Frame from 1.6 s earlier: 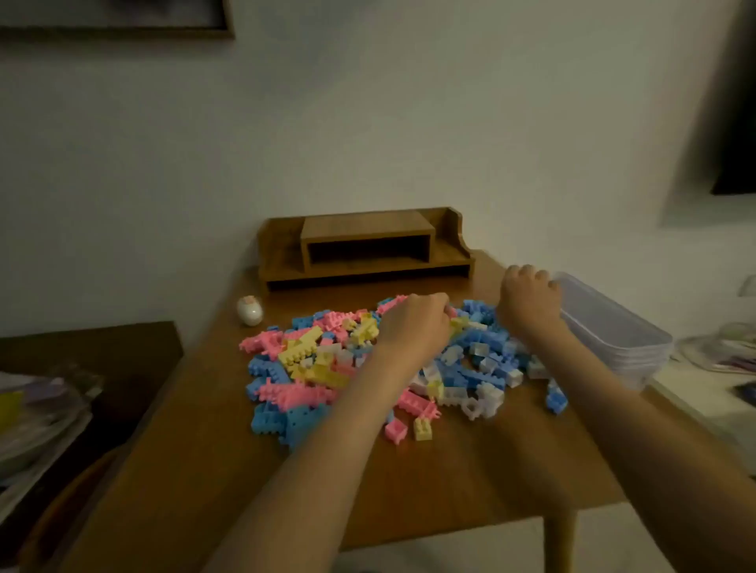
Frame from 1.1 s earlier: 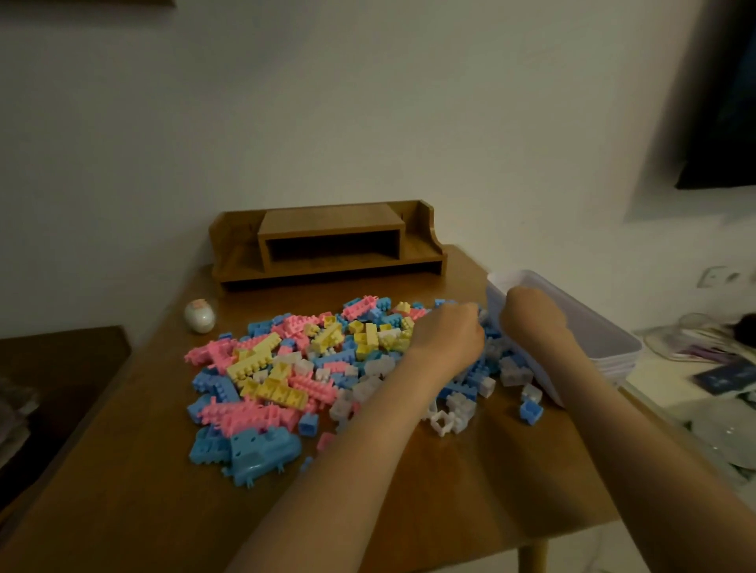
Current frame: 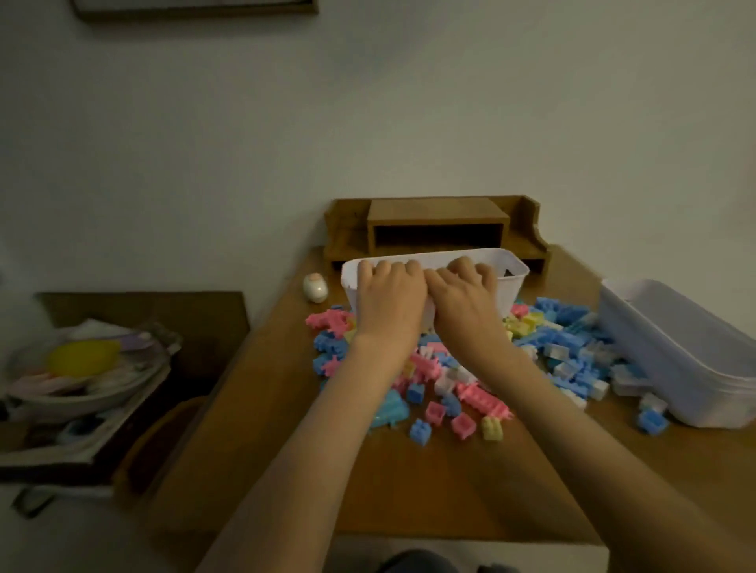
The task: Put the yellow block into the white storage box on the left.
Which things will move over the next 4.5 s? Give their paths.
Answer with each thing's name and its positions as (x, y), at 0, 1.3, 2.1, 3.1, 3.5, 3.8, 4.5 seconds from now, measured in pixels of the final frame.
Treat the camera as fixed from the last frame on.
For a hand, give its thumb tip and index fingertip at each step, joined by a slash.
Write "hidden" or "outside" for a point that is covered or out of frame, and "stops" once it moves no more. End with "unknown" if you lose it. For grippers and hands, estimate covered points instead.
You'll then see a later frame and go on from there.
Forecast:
white storage box: (435, 278) (278, 377) stops
small yellow block: hidden (366, 323) (283, 328) (296, 374) stops
long yellow block: hidden (380, 329) (324, 331) (280, 405) stops
wide yellow studded block: hidden hidden hidden (332, 304) (287, 352) (287, 390) (287, 390)
left hand: (413, 281)/(414, 268) (336, 347)/(373, 329) (271, 322)/(271, 333) (296, 320)/(313, 298) (280, 346)/(278, 338) (314, 302)/(333, 297) (360, 311)/(348, 308)
right hand: (441, 301)/(430, 288) (382, 317)/(377, 304) (322, 317)/(323, 310) (337, 313)/(335, 302) (337, 313)/(318, 304) (370, 324)/(353, 302) (354, 312)/(362, 307)

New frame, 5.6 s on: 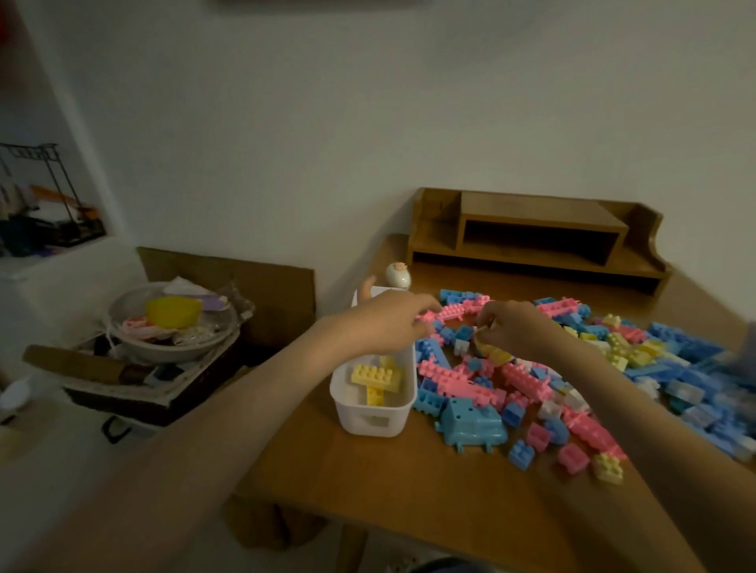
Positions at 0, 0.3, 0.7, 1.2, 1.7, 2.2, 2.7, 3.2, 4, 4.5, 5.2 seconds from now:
yellow square block: hidden (392, 312) (365, 311) hidden hidden hidden hidden hidden hidden hidden hidden
pale yellow block: hidden (461, 304) (395, 347) hidden hidden hidden hidden hidden hidden hidden hidden
small yellow brick: hidden hidden hidden hidden (496, 362) (498, 337) (472, 326) hidden hidden hidden hidden
yellow studded brick: hidden hidden hidden (524, 330) (532, 339) (539, 326) (510, 319) (396, 340) hidden hidden hidden
left hand: (436, 318)/(444, 306) (394, 307)/(410, 270) (350, 271)/(354, 238) (487, 314)/(503, 311) (490, 358)/(499, 348) (494, 329)/(498, 332) (467, 318)/(460, 329) (386, 355)/(372, 364) (476, 333)/(480, 326) (534, 337)/(517, 342) (513, 332)/(517, 321)
right hand: (478, 330)/(476, 325) (450, 296)/(453, 298) (361, 294)/(366, 301) (542, 342)/(515, 309) (532, 351)/(534, 327) (535, 337)/(536, 319) (503, 326)/(502, 320) (390, 340)/(390, 322) (490, 360)/(493, 351) (529, 346)/(516, 339) (555, 351)/(550, 335)

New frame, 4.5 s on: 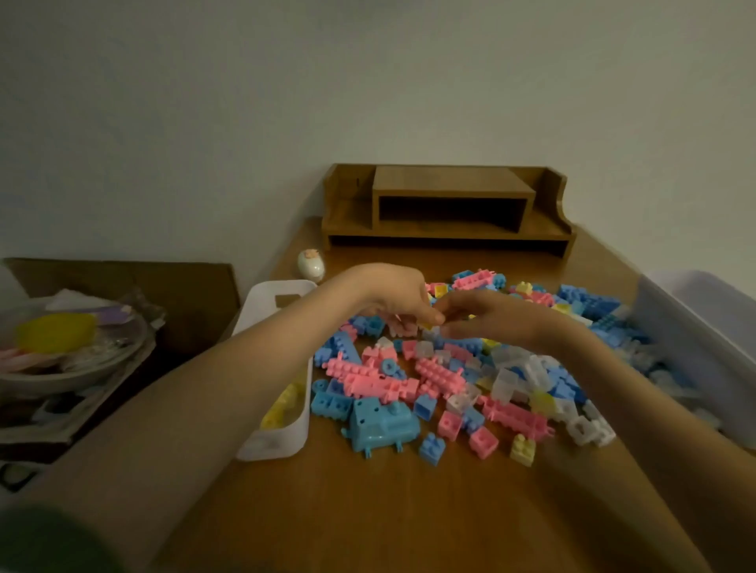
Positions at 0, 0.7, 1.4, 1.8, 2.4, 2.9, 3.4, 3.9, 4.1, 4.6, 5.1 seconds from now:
long yellow studded brick: hidden hidden (406, 292) (414, 321) (389, 307) (278, 322) (258, 330) hidden hidden hidden hidden
chunky yellow block: hidden (478, 310) (455, 278) (438, 310) (416, 288) (333, 320) (297, 345) hidden hidden hidden hidden
left hand: (443, 318)/(427, 324) (429, 311)/(434, 299) (416, 297)/(417, 284) (398, 312)/(399, 309) (369, 286)/(369, 288) (274, 289)/(280, 302) (270, 331)/(278, 306) (383, 327)/(402, 309) (408, 343)/(424, 341) (406, 350)/(404, 345) (414, 321)/(429, 315)
right hand: (437, 328)/(426, 321) (471, 325)/(466, 309) (458, 288)/(453, 279) (432, 319)/(427, 308) (419, 299)/(408, 288) (331, 322)/(326, 316) (303, 333)/(287, 313) (443, 328)/(428, 324) (470, 347)/(460, 347) (480, 382)/(474, 374) (469, 326)/(459, 322)

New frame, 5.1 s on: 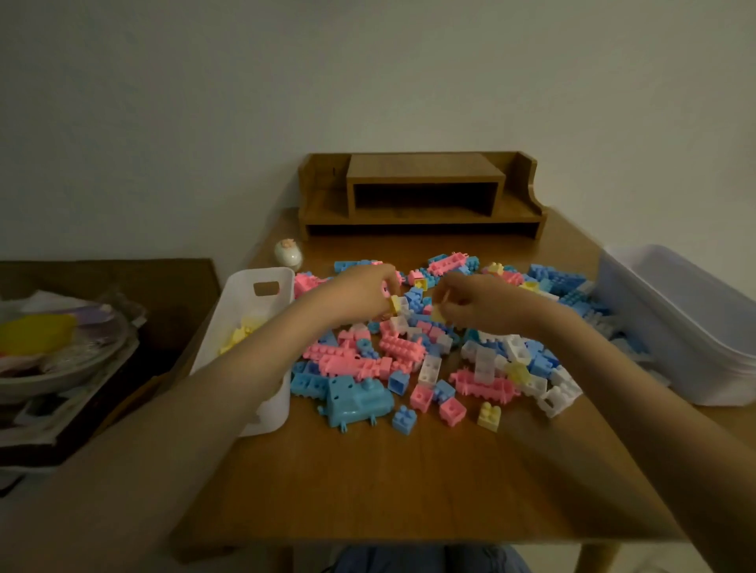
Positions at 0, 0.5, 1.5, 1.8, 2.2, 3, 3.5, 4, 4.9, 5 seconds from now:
handful of small yellow blocks: (396, 304) hidden hidden hidden hidden hidden (404, 323) (254, 355) hidden hidden
bunch of yellow blocks: hidden hidden hidden hidden (473, 317) (467, 321) (462, 290) (265, 328) hidden hidden
left hand: (385, 303)/(399, 297) (401, 304)/(409, 305) (403, 324)/(402, 312) (427, 323)/(428, 328) (473, 377)/(459, 368) (495, 381)/(473, 368) (420, 314)/(402, 322) (259, 347)/(251, 327) (397, 307)/(411, 281) (422, 306)/(449, 289)
right hand: (437, 305)/(428, 302) (432, 278)/(420, 271) (437, 300)/(412, 272) (442, 297)/(428, 287) (481, 297)/(464, 310) (474, 325)/(469, 321) (468, 290)/(446, 281) (267, 311)/(252, 301) (442, 291)/(418, 272) (496, 288)/(468, 273)

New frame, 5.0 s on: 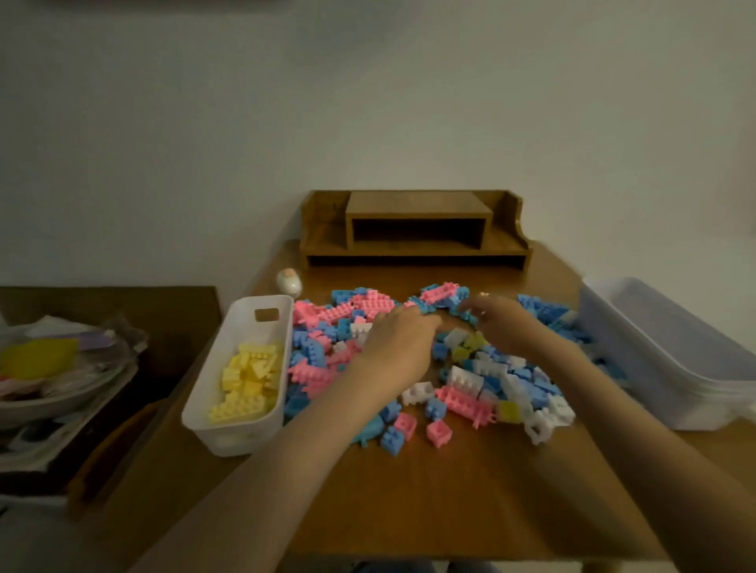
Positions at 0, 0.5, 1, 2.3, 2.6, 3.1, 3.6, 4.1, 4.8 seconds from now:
pair of yellow blocks: hidden hidden hidden hidden hidden hidden (470, 333) (417, 316) (244, 340)
left hand: (412, 333)/(438, 317) (443, 349)/(455, 348) (455, 335)/(447, 335) (327, 334)/(333, 320) (430, 336)/(449, 318) (503, 342)/(492, 313) (453, 328)/(466, 336) (421, 309)/(421, 306) (230, 318)/(239, 324)
right hand: (483, 316)/(457, 302) (469, 344)/(462, 339) (454, 319)/(445, 323) (360, 344)/(355, 326) (483, 307)/(472, 300) (493, 324)/(486, 303) (480, 343)/(476, 339) (455, 296)/(444, 306) (245, 322)/(248, 305)

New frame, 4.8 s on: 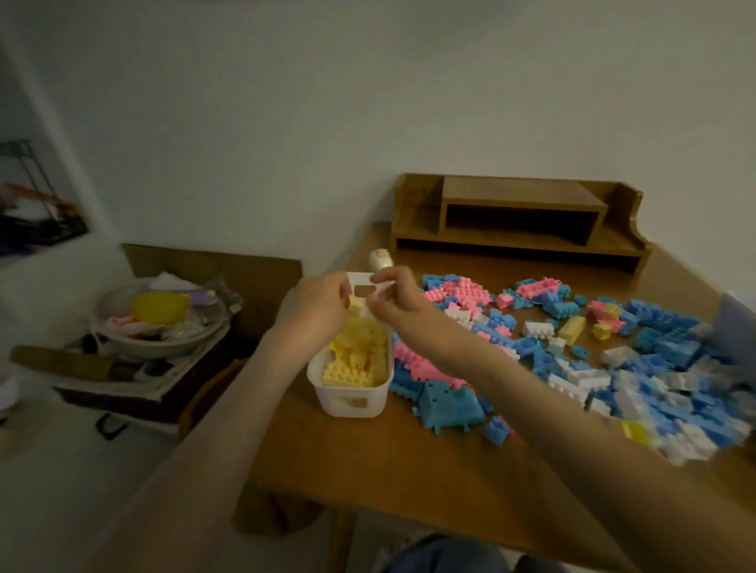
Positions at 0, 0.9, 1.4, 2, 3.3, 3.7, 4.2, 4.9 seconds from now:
narrow yellow brick: (572, 330) (572, 330) (572, 330) hidden (548, 358) (547, 341) (523, 309) (488, 261)
little yellow block: hidden hidden hidden hidden (651, 326) (651, 326) (618, 311) (576, 292)
left hand: (344, 289)/(351, 296) (358, 324)/(348, 305) (420, 311)/(422, 282) (551, 323)/(552, 327) (547, 315)/(558, 329) (567, 301)/(580, 312) (603, 323)/(589, 323) (491, 252)/(477, 260)
right hand: (367, 295)/(366, 279) (368, 356)/(358, 353) (438, 336)/(418, 327) (581, 341)/(572, 337) (614, 369)/(613, 374) (619, 304)/(599, 312) (612, 313)/(601, 300) (552, 286)/(548, 291)

